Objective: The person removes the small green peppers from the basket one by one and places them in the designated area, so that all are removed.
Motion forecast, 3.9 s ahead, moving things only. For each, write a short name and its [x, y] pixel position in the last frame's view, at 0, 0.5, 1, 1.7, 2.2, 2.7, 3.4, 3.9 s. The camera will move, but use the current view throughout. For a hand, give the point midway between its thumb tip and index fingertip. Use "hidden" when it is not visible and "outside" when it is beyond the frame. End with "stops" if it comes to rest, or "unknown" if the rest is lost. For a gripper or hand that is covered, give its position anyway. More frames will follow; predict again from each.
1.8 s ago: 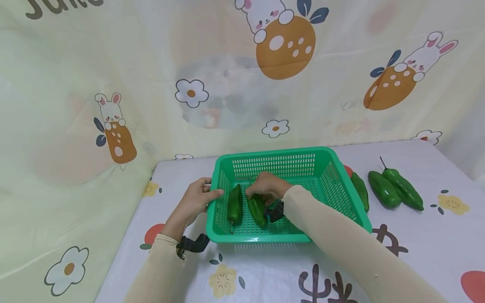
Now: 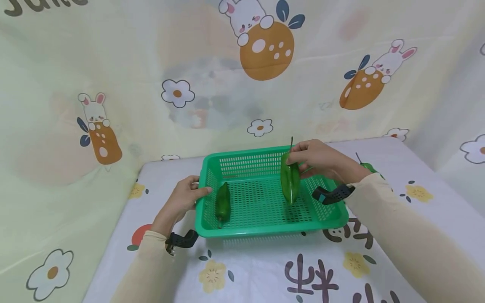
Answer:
large green pepper with thin stem: [290, 178] [326, 186] [357, 200] [363, 218] [362, 225] [362, 231] stops
right hand: [292, 160] [328, 165] [358, 176] [362, 195] [360, 204] [358, 208] [357, 210] [362, 207]

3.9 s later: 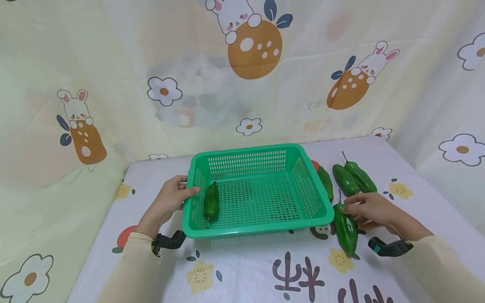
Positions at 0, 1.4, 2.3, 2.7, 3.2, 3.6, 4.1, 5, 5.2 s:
large green pepper with thin stem: [346, 230] [341, 219] stops
tapered dark green pepper: [211, 203] [211, 203] [212, 203] [212, 204] [217, 195] [231, 187] [257, 180] [299, 178] [308, 178]
right hand: [348, 204] [239, 170] [221, 190] [218, 194] [221, 186] [235, 178] [261, 170] [302, 166] [310, 167]

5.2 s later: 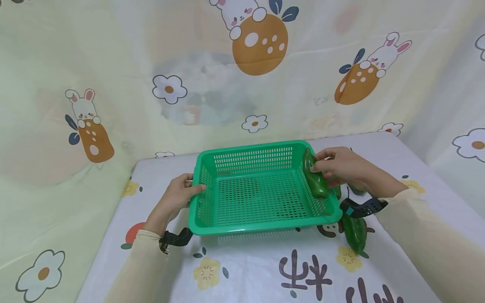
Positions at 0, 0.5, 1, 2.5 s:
tapered dark green pepper: [314, 176] [339, 181] [361, 194] [375, 218]
right hand: [317, 165] [341, 169] [362, 180] [376, 204]

